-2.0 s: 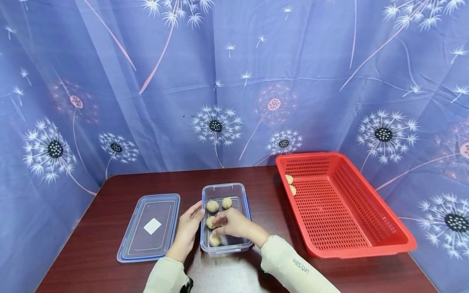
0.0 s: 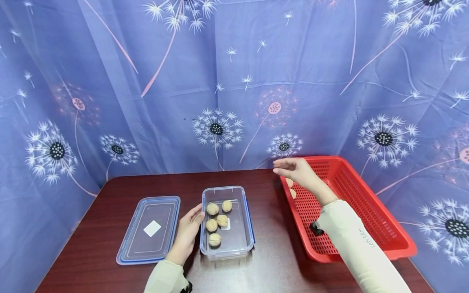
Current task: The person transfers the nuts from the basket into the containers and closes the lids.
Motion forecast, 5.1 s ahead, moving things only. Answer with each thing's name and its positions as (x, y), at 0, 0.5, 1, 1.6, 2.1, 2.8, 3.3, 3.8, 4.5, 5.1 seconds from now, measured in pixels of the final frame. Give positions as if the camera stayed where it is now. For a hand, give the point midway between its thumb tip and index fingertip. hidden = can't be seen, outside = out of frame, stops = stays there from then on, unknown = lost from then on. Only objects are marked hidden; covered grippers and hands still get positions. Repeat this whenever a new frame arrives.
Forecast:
walnut: (293, 194) (293, 194) (293, 194) (292, 194) (293, 194) (300, 186) (300, 176) (298, 170) (280, 164) (254, 171)
right hand: (276, 167) (297, 171) (297, 186) (294, 193) (295, 194) (302, 186) (304, 176) (302, 170) (283, 165) (258, 173)

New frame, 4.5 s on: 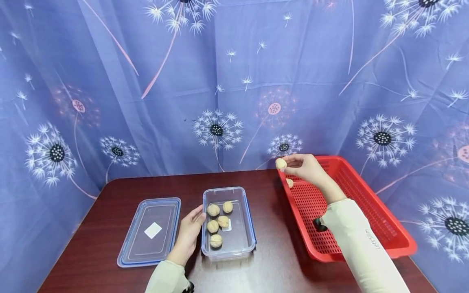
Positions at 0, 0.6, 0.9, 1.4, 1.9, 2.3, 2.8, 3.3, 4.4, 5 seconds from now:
walnut: (281, 164) (255, 171) (247, 179) (231, 198) (223, 217) (222, 226) (224, 233) stops
right hand: (284, 165) (258, 173) (250, 181) (233, 200) (226, 218) (225, 227) (226, 229) (231, 214) (291, 152) (300, 165)

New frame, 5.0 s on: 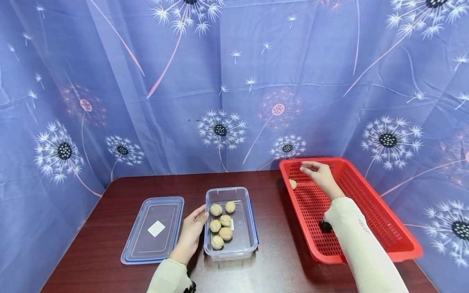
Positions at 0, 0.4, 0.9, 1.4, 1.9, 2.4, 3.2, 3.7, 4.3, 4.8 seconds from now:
walnut: (293, 184) (293, 184) (293, 184) (293, 184) (292, 183) (291, 183) (298, 177) (297, 170) (293, 160) (283, 153)
right hand: (304, 166) (301, 175) (298, 184) (297, 186) (295, 186) (296, 185) (303, 178) (302, 170) (298, 161) (288, 155)

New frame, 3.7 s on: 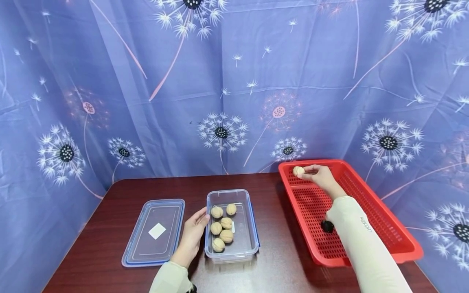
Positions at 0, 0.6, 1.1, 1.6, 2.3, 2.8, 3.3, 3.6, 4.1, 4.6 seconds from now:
walnut: (298, 172) (294, 162) (284, 155) (266, 154) (246, 166) (239, 179) (228, 193) (223, 197) (222, 199) (224, 206)
right hand: (302, 172) (299, 163) (289, 157) (271, 156) (251, 168) (243, 181) (232, 194) (228, 199) stops

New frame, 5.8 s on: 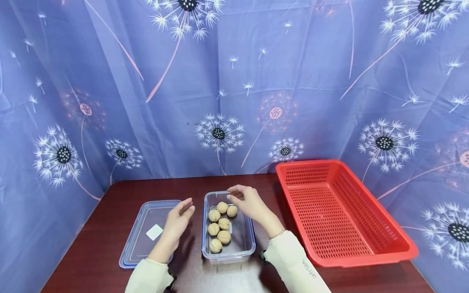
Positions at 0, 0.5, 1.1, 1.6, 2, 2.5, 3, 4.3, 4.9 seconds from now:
clear plastic lid with blue rim: (152, 234) (152, 234) (152, 234) (152, 234) (152, 234) (153, 234) (151, 231) (182, 201) (206, 193)
left hand: (195, 203) (171, 187) (136, 195) (130, 212) (133, 220) (134, 219) (132, 216) (159, 194) (183, 191)
right hand: (229, 195) (206, 187) (178, 202) (182, 216) (185, 220) (183, 221) (179, 219) (215, 190) (237, 181)

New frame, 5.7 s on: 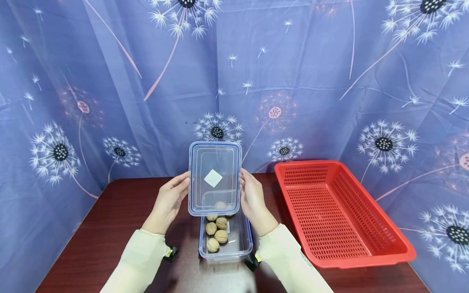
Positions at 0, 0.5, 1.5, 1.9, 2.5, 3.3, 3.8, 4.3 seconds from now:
clear plastic lid with blue rim: (215, 178) (217, 174) (215, 190) (221, 193) (222, 206) (224, 217) (225, 221) (224, 221)
left hand: (192, 176) (193, 173) (194, 181) (197, 181) (201, 194) (206, 208) (207, 211) (203, 215)
right hand: (245, 171) (248, 168) (244, 182) (245, 186) (243, 194) (244, 205) (245, 207) (247, 211)

